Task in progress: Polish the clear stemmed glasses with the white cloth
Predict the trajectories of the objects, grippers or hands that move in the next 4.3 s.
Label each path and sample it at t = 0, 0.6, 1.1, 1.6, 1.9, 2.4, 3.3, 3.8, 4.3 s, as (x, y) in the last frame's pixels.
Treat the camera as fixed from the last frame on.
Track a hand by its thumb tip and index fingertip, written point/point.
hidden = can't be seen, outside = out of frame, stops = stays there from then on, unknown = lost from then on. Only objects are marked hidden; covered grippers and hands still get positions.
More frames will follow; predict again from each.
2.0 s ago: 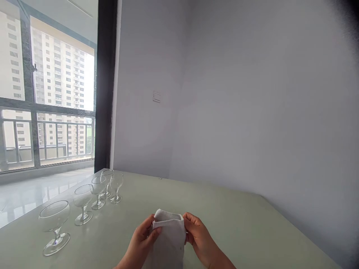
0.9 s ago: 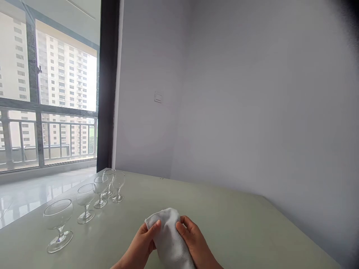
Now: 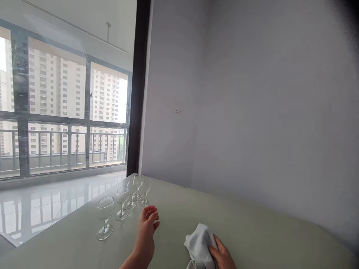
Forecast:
white cloth: (200, 245) (202, 246) (203, 246) (212, 231) (198, 228) (207, 242) (216, 239) (220, 248) (225, 252)
clear stemmed glass: (105, 217) (105, 217) (173, 211) (193, 224) (192, 227) (204, 228) (209, 230) (208, 228) (216, 225)
left hand: (157, 213)/(155, 210) (116, 214)/(108, 210) (174, 222)/(171, 208) (192, 230)/(189, 217) (193, 229)/(192, 218) (194, 236)/(202, 218) (207, 239)/(205, 232) (205, 236)/(201, 227) (207, 241)/(205, 225)

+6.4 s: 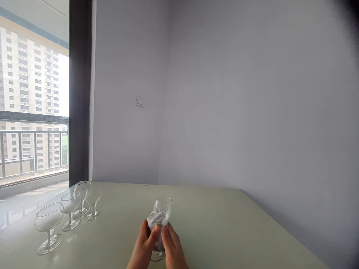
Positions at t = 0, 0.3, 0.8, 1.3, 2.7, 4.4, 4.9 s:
white cloth: (158, 228) (157, 256) (146, 250) (153, 237) (165, 260) (156, 263) (156, 263)
clear stemmed glass: (160, 223) (155, 222) (142, 217) (143, 221) (164, 218) (212, 201) (212, 201)
left hand: (157, 223)/(155, 221) (159, 225)/(162, 220) (149, 217)/(145, 213) (152, 220)/(153, 219) (164, 235)/(161, 217) (109, 210)/(103, 208) (105, 196)/(101, 197)
right hand: (165, 226)/(157, 222) (161, 225)/(149, 238) (143, 256)/(145, 256) (150, 248)/(141, 246) (164, 233)/(161, 238) (205, 223)/(207, 232) unknown

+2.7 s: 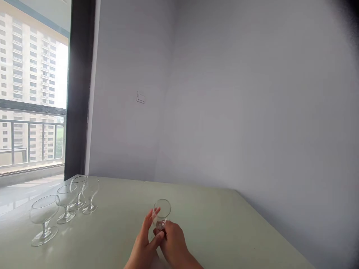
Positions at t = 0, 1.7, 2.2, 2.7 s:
white cloth: (160, 255) (151, 257) (151, 257) (164, 241)
clear stemmed glass: (162, 214) (208, 199) stops
clear stemmed glass: (90, 195) (90, 195) (93, 192) (145, 209)
left hand: (161, 230)/(158, 213) (106, 204)/(100, 202) (102, 191)/(97, 191) (142, 219)/(141, 208)
right hand: (160, 229)/(157, 233) (200, 220)/(201, 229) unknown

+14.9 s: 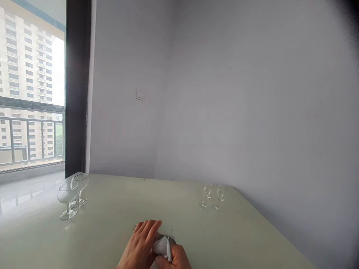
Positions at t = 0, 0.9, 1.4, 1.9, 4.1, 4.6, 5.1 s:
white cloth: (162, 249) (174, 248) (175, 247) (163, 256) (151, 223) (154, 226) (159, 213)
clear stemmed glass: (156, 239) (168, 234) (165, 235) (156, 253) (166, 221) (143, 211) (149, 210)
left hand: (147, 245)/(163, 225) (152, 231)/(159, 225) (154, 240)/(156, 235) (144, 260)/(147, 261) unknown
right hand: (158, 259)/(158, 259) (173, 233)/(170, 238) (168, 243)/(169, 238) outside/(157, 263) (170, 194)/(159, 197) (148, 220)/(148, 209) (146, 225)/(140, 224)

